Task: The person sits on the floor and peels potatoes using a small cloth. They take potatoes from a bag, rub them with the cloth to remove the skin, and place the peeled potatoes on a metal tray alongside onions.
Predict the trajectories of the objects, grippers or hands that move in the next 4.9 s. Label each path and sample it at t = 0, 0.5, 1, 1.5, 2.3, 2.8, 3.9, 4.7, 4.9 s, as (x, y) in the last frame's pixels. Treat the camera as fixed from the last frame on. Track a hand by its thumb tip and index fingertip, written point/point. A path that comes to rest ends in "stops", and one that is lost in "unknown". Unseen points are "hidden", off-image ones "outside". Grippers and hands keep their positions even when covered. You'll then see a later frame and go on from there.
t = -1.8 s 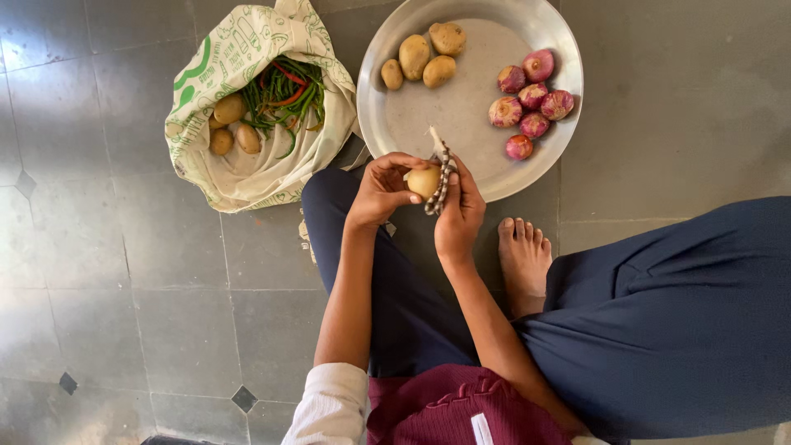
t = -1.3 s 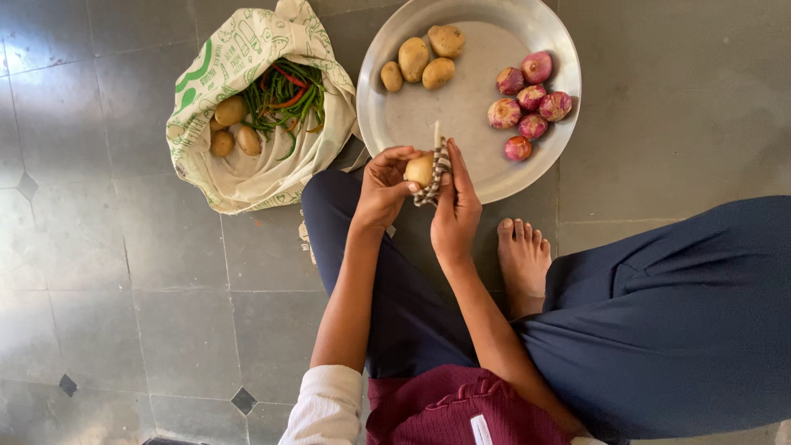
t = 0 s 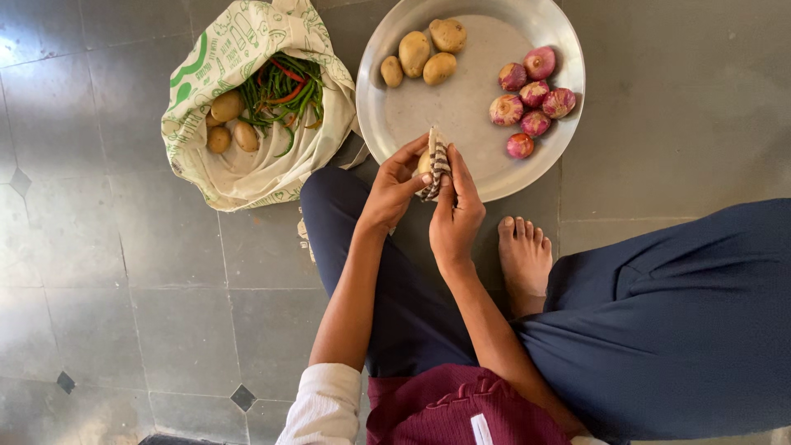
left hand: (434, 178)/(432, 137) (423, 173)/(427, 142) (433, 182)/(437, 149) (431, 190)/(440, 160) (432, 188)/(441, 158) (431, 175)/(433, 145) (424, 166)/(426, 142) (430, 178)/(429, 155) (424, 168)/(422, 145)

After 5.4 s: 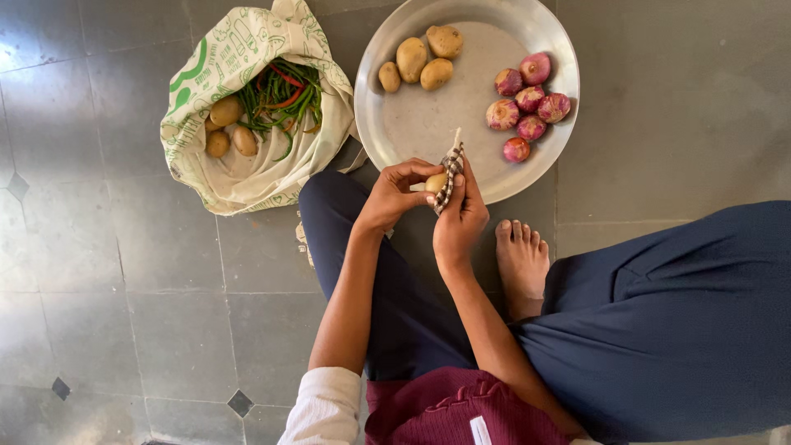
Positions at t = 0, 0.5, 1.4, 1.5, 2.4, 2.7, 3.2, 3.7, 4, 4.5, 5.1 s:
small oval potato: (436, 183) (419, 162) (423, 158) (423, 159) hidden hidden (420, 167) (417, 162) (420, 159) (422, 148) (422, 152)
brown and white checkered cloth: (450, 174) (428, 170) (432, 169) (431, 168) (425, 163) (430, 168) (429, 166) (424, 165) (427, 175) stops
left hand: (437, 198)/(441, 169) (423, 171)/(422, 147) (426, 172)/(423, 144) (425, 172)/(421, 145) (425, 172)/(425, 148) (428, 180)/(430, 156) (425, 179)/(425, 152) (420, 171)/(420, 147) (417, 171)/(417, 148) (417, 165)/(411, 144) (423, 172)/(413, 137)
right hand: (459, 175)/(462, 152) (437, 180)/(448, 150) (439, 178)/(454, 147) (439, 180)/(451, 149) (431, 182)/(442, 150) (441, 179)/(451, 149) (439, 179)/(449, 147) stops

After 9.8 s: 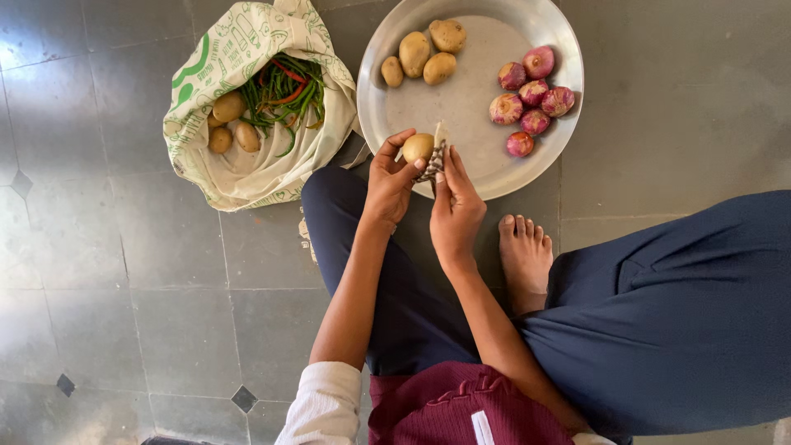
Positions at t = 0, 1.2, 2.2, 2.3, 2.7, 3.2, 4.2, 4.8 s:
small oval potato: (418, 148) (431, 151) (401, 105) (406, 100) (420, 87) (427, 85) (409, 92) (409, 92)
brown and white checkered cloth: (434, 159) (433, 183) (423, 175) (423, 176) (428, 180) (424, 185) (429, 203) (420, 201)
left hand: (421, 159)/(412, 132) (423, 157)/(424, 137) (410, 114)/(393, 91) (415, 111)/(400, 87) (424, 102)/(415, 72) (433, 103)/(411, 82) (303, 133)/(278, 124) (269, 156)/(238, 146)
right hand: (440, 172)/(447, 146) (453, 173)/(446, 152) (438, 179)/(439, 159) (440, 180)/(440, 161) (442, 185)/(441, 166) (439, 186)/(438, 165) (450, 201)/(442, 185) (439, 200)/(434, 183)

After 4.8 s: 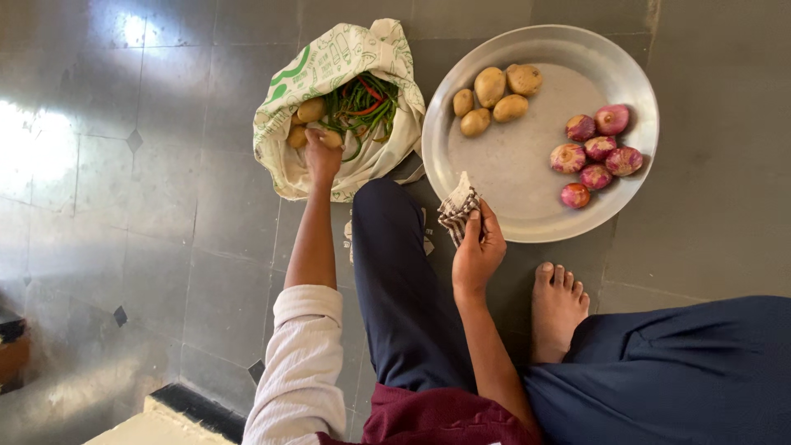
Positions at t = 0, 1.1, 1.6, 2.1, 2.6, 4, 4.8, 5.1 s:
brown and white checkered cloth: (459, 209) (521, 178) (523, 178) (492, 162) (475, 165) (471, 160) (466, 162) (481, 164)
pale oblong potato: (328, 137) (452, 151) (467, 160) (480, 167) (471, 161) hidden hidden (474, 177)
left hand: (343, 146)/(320, 132) (452, 156)/(452, 135) (474, 178)/(469, 141) (474, 183)/(485, 150) (469, 179)/(478, 150) (468, 167)/(475, 144) (466, 170)/(473, 152) (473, 189)/(484, 166)
right hand: (476, 212)/(476, 197) (492, 190)/(526, 177) (512, 184)/(509, 180) (466, 178)/(511, 151) (462, 185)/(497, 152) (451, 187)/(483, 155) (450, 188)/(478, 154) (467, 181)/(498, 151)

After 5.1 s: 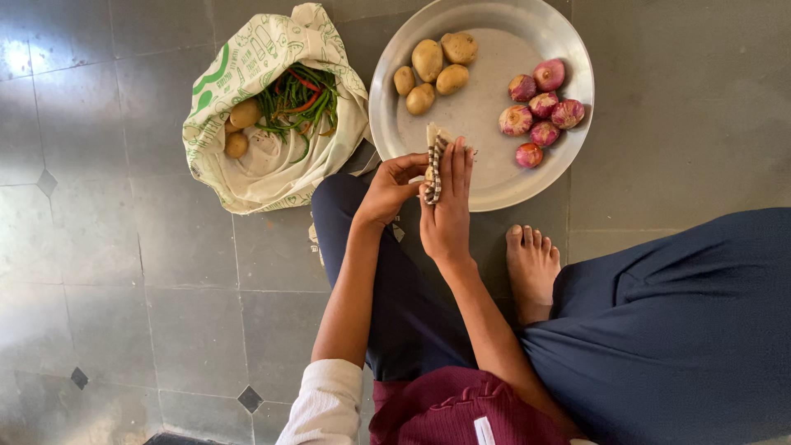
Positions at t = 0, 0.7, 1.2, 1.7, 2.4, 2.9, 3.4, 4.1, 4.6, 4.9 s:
brown and white checkered cloth: (434, 162) (424, 162) (420, 161) (430, 162) (401, 175) (441, 163) (430, 167) (429, 171) (444, 169) (425, 170)
pale oblong potato: (430, 176) hidden hidden hidden (418, 135) (425, 155) (418, 149) (417, 145) (428, 154) (415, 142)
left hand: (430, 185)/(436, 159) (421, 168)/(426, 143) (419, 163)/(423, 143) (426, 179)/(433, 157) (402, 154)/(407, 131) (413, 167)/(420, 140) (410, 164)/(414, 135) (408, 159)/(409, 134) (416, 169)/(419, 141) (407, 159)/(405, 136)
right hand: (424, 182)/(448, 145) (413, 190)/(435, 150) (409, 190)/(431, 150) (420, 183)/(444, 145) (395, 202)/(408, 160) (426, 187)/(456, 146) (418, 192)/(445, 150) (416, 192)/(444, 153) (429, 186)/(457, 150) (409, 196)/(437, 154)

